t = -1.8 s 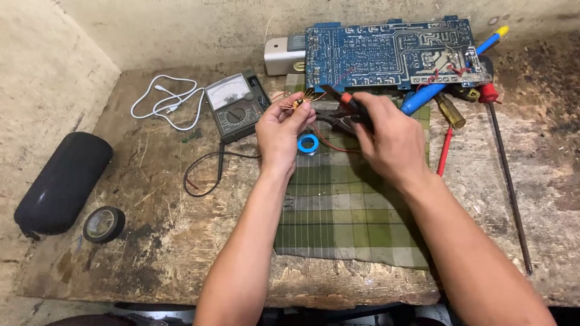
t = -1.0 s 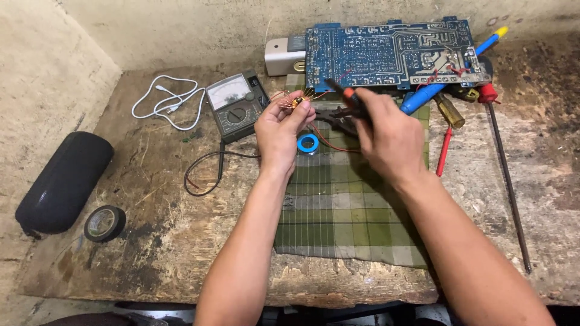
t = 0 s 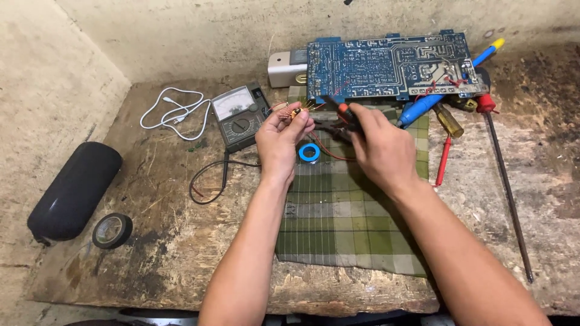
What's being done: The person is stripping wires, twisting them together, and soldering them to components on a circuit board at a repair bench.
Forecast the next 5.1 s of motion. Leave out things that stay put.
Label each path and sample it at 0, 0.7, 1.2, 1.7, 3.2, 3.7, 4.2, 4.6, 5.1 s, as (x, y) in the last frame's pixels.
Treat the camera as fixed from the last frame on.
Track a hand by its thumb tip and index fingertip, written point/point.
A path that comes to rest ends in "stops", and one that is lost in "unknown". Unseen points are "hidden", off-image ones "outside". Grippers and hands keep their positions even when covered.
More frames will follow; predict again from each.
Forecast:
yellow toroidal coil with copper leads: (295, 112) (297, 113) (295, 111) (297, 111) (320, 127) (321, 128) (324, 124) (324, 127) (329, 133)
orange and black utility knife: (351, 115) (349, 117) (349, 119) (372, 107) hidden hidden (414, 167) stops
left hand: (304, 114)/(298, 104) (306, 114)/(301, 104) (304, 114)/(298, 104) (305, 113)/(299, 102) (332, 132)/(330, 123) (334, 134)/(333, 122) (333, 131)/(328, 119) (336, 133)/(329, 120) (341, 139)/(336, 126)
right hand: (352, 132)/(349, 108) (349, 133)/(347, 107) (349, 135)/(346, 110) (369, 125)/(370, 98) (372, 120)/(359, 115) (346, 138)/(342, 128) (348, 134)/(344, 129) (346, 134)/(345, 130) (349, 132)/(351, 136)

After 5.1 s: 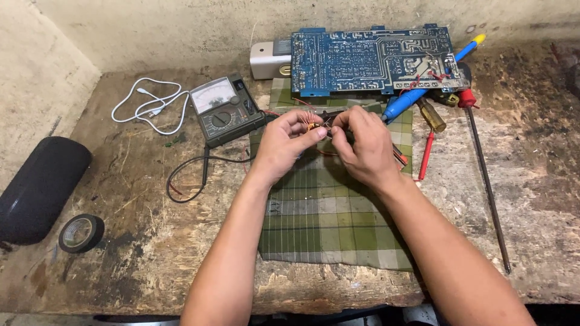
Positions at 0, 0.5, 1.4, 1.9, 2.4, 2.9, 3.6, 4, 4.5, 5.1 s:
yellow toroidal coil with copper leads: (314, 126) (310, 125) (294, 119) (282, 115) (278, 122) (272, 119) (266, 118) (265, 118) (266, 119) (263, 113)
dark long-nose pliers: (332, 118) (332, 118) (332, 118) (332, 118) (344, 85) (329, 113) (310, 121) (313, 126) (315, 126) (310, 121)
left hand: (326, 133)/(321, 118) (327, 129)/(323, 124) (309, 124)/(313, 125) (300, 120)/(301, 121) (284, 109)/(286, 112) (279, 106)/(281, 110) (270, 106)/(274, 112) (269, 103)/(269, 108) (272, 104)/(274, 109) (272, 108)/(269, 116)
right hand: (334, 125)/(336, 129) (333, 128)/(334, 130) (378, 104)/(378, 91) (342, 135)/(345, 126) (354, 105)/(358, 99) (330, 133)/(339, 123) (321, 138)/(328, 129) (316, 140)/(327, 134) (317, 140)/(326, 131) (316, 136)/(322, 123)

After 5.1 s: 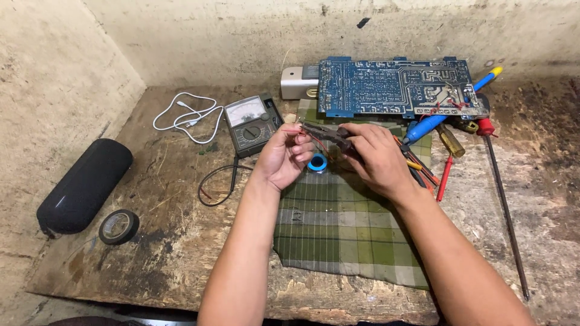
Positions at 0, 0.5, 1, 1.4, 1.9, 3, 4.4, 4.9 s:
yellow toroidal coil with copper leads: (293, 129) (294, 134) (282, 127) (287, 124) (288, 125) (276, 122) (310, 136) (325, 146)
dark long-nose pliers: (339, 139) (340, 144) (329, 151) (333, 142) (335, 140) (335, 146) (346, 159) (346, 159)
left hand: (302, 126)/(299, 132) (299, 120)/(299, 125) (296, 123)/(296, 121) (292, 121)/(290, 129) (294, 128)/(295, 133) (291, 121)/(293, 119) (321, 138)/(325, 135) (337, 150)/(339, 149)
right hand: (339, 153)/(346, 142) (338, 156)/(350, 149) (329, 167)/(340, 169) (332, 158)/(339, 145) (339, 154)/(346, 145) (332, 160)/(340, 155) (349, 148)/(346, 137) (344, 146)/(344, 146)

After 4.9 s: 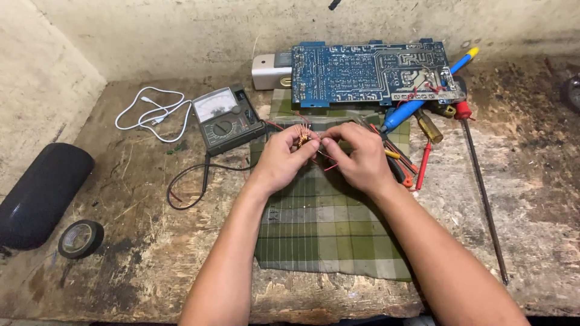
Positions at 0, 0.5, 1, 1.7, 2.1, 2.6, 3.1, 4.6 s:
yellow toroidal coil with copper leads: (304, 139) (276, 123) (261, 120) (262, 119) (267, 124) (262, 119) (262, 117) (274, 116)
dark long-nose pliers: (327, 154) (330, 153) (324, 136) (332, 128) (319, 132) (319, 137) (313, 144) (322, 134)
left hand: (317, 143)/(319, 141) (295, 126)/(295, 125) (267, 116)/(269, 119) (269, 119)/(273, 122) (272, 122)/(274, 127) (269, 118)/(274, 123) (271, 117)/(270, 116) (269, 111)/(277, 117)
right hand: (324, 137)/(324, 138) (336, 166)/(347, 151) (329, 148)/(344, 148) (331, 144)/(342, 137) (326, 146)/(331, 139) (321, 150)/(334, 146) (310, 158)/(318, 168) (321, 148)/(329, 144)

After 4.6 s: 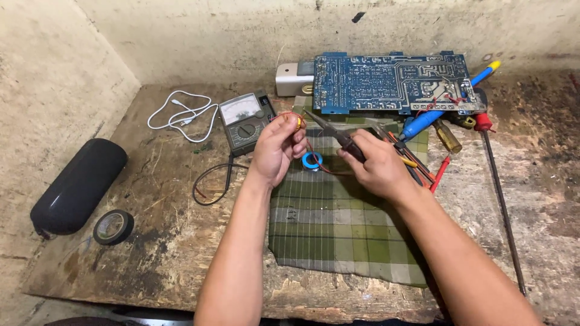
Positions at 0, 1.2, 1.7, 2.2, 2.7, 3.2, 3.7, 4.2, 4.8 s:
yellow toroidal coil with copper leads: (299, 122) (297, 120) (302, 123) (293, 116) (288, 117) (294, 125) (295, 126) (298, 125) (295, 121)
dark long-nose pliers: (344, 140) (355, 137) (353, 137) (355, 136) (350, 143) (355, 130) (352, 136) (352, 138) (347, 143)
right hand: (342, 154)/(350, 150) (347, 152)/(350, 148) (346, 153)/(356, 148) (348, 151)/(359, 148) (340, 158)/(351, 156) (353, 145)/(359, 137) (352, 148)/(358, 145) (350, 154)/(360, 152) (338, 153)/(348, 161)

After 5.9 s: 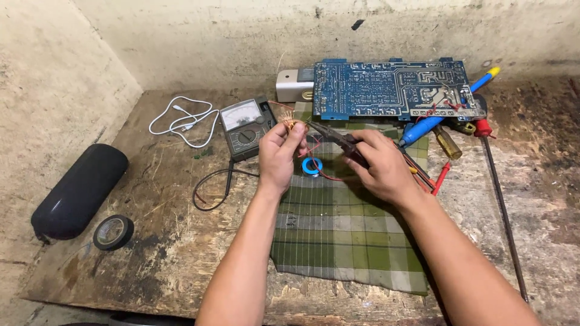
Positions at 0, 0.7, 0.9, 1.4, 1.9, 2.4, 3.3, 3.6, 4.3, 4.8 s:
yellow toroidal coil with copper leads: (290, 124) (286, 123) (283, 122) (281, 124) (299, 135) (301, 138) (329, 163) (329, 164) stops
dark long-nose pliers: (346, 144) (342, 152) (357, 145) (352, 169) stops
blue spool of solder wire: (312, 167) (312, 167) (312, 167) (312, 167) (309, 167) (356, 137) (368, 129) (346, 141) (327, 142) (294, 143)
left hand: (300, 124)/(305, 130) (297, 124)/(298, 121) (295, 123)/(297, 120) (291, 122)/(294, 124) (309, 135)/(304, 125) (310, 138)/(305, 129) (333, 167)/(324, 149) (335, 139)/(339, 127) (336, 155)/(330, 131) (302, 133)/(302, 138)
right hand: (347, 159)/(358, 155) (340, 165)/(342, 167) (349, 158)/(361, 160) (322, 181)/(323, 174) (315, 182)/(313, 171) (352, 142)/(356, 143) (366, 135)/(369, 136) (354, 145)/(348, 141) (361, 140)/(358, 144) (570, 63)/(552, 73)

